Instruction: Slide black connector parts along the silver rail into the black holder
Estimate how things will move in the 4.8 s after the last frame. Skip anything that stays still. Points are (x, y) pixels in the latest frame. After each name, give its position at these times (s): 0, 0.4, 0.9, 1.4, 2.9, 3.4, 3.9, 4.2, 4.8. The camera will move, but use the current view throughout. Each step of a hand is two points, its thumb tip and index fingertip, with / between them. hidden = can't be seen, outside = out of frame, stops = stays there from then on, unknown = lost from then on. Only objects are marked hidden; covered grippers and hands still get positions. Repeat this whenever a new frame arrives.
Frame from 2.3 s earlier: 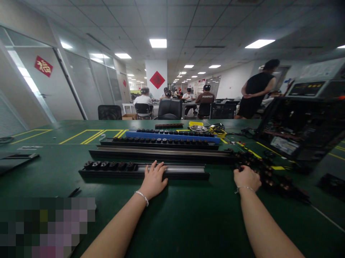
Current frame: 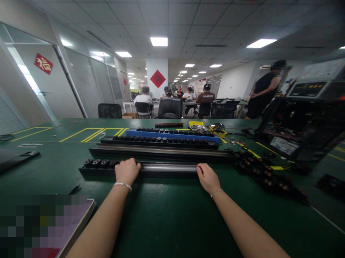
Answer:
black connector part: (137, 165) (140, 164) (141, 164) (143, 163) (154, 164) (157, 164) (160, 164) (162, 164) (166, 164)
left hand: (139, 164)/(135, 166) (143, 164)/(138, 165) (143, 164)/(139, 164) (145, 163)/(141, 160) (155, 164)/(150, 162) (157, 164)/(154, 163) (159, 165)/(157, 165) (160, 167)/(159, 165) (163, 169)/(163, 167)
right hand: (198, 168)/(196, 169) (199, 170)/(198, 174) (201, 173)/(200, 175) (203, 172)/(202, 173) (205, 172)/(203, 173) (205, 172)/(204, 174) (205, 172)/(204, 172) (203, 171)/(202, 171) (184, 168)/(183, 165)

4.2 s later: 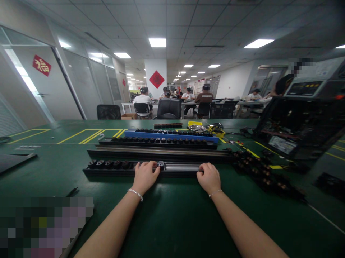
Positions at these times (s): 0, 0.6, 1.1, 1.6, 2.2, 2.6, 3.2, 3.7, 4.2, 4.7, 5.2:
black connector part: (161, 165) (164, 165) (165, 165) (167, 165) (172, 165) (177, 165) (184, 165) (189, 165) (198, 165) (203, 166) (205, 166)
left hand: (159, 167)/(157, 166) (161, 169)/(161, 167) (160, 172)/(162, 167) (160, 174)/(162, 167) (162, 177)/(162, 166) (162, 177)/(162, 166) unknown
right hand: (202, 171)/(200, 171) (182, 168)/(182, 165) (168, 167)/(171, 162) (166, 167)/(169, 163) (169, 166)/(172, 164) (175, 166)/(177, 165) (182, 166)/(184, 165) (187, 166)/(189, 166) (196, 167)/(198, 164) (200, 167)/(202, 164) (202, 166)/(203, 164)

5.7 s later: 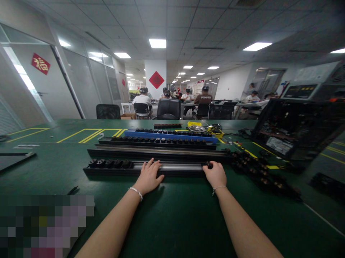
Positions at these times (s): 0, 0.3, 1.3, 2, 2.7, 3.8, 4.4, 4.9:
black connector part: (210, 166) (220, 165) (247, 171) hidden hidden hidden hidden hidden
black connector part: (130, 165) (130, 165) hidden (130, 163) (135, 163) (141, 163) stops
left hand: (162, 176)/(162, 166) (162, 176)/(162, 166) (131, 163)/(126, 158) (130, 163)/(127, 162) (136, 163)/(132, 162) (143, 164)/(140, 161) stops
right hand: (206, 165)/(208, 164) (218, 166)/(221, 164) (244, 172)/(250, 169) (208, 168)/(205, 168) stops

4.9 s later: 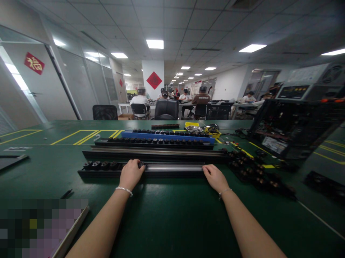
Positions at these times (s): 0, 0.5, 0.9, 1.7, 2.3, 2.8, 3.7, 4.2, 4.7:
black connector part: (141, 165) (141, 165) (141, 165) (143, 165) (143, 165) (143, 165) (150, 165) (152, 165) (156, 165)
left hand: (143, 165)/(139, 162) (143, 165)/(139, 162) (144, 166)/(140, 162) (145, 166)/(141, 162) (145, 166)/(142, 163) (145, 166)/(142, 162) (150, 167)/(148, 163) (152, 169)/(151, 164) (155, 170)/(154, 163)

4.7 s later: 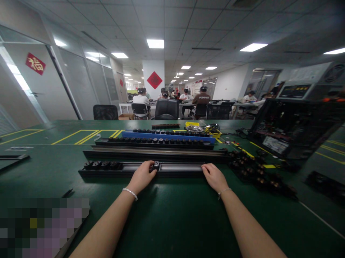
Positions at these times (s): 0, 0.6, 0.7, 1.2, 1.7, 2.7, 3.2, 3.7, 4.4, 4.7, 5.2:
black connector part: (156, 165) (156, 166) (157, 165) (157, 165) (160, 166) (164, 165) (171, 165) (178, 165) (183, 165) (185, 165) (190, 165)
left hand: (155, 170)/(154, 163) (155, 170)/(155, 163) (155, 170)/(155, 163) (155, 170)/(155, 163) (157, 171)/(158, 165) (157, 178)/(161, 166) stops
right hand: (204, 167)/(200, 168) (204, 168)/(200, 168) (204, 168)/(200, 169) (203, 168)/(200, 169) (199, 168)/(196, 167) (164, 167)/(165, 162) (170, 167)/(171, 162) (177, 167)/(178, 162) (182, 166)/(182, 162) (184, 166)/(184, 162) (188, 166)/(188, 162)

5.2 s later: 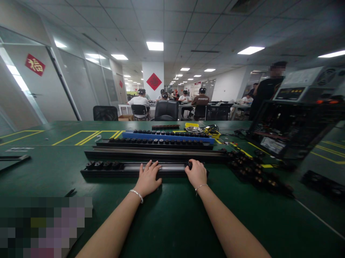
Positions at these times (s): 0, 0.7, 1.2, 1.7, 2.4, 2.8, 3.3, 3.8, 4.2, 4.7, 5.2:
black connector part: (190, 165) (195, 165) (200, 165) (203, 165) (210, 165) (219, 165) (253, 182) (252, 180) hidden hidden hidden
left hand: (160, 179)/(162, 167) (160, 179)/(162, 167) (159, 180)/(161, 167) (158, 179)/(161, 168) (157, 179)/(161, 168) (157, 179)/(161, 169) (157, 178)/(161, 168) (131, 161)/(126, 155) (115, 166)/(108, 164) (119, 164)/(114, 163) (122, 165)/(115, 165)
right hand: (188, 166)/(189, 162) (194, 165)/(194, 162) (198, 166)/(198, 162) (201, 166)/(201, 161) (207, 166)/(208, 161) (215, 166)/(217, 161) (247, 184)/(248, 180) (249, 181)/(252, 176) (199, 169)/(197, 167) (198, 170)/(196, 169) (196, 170)/(195, 171)

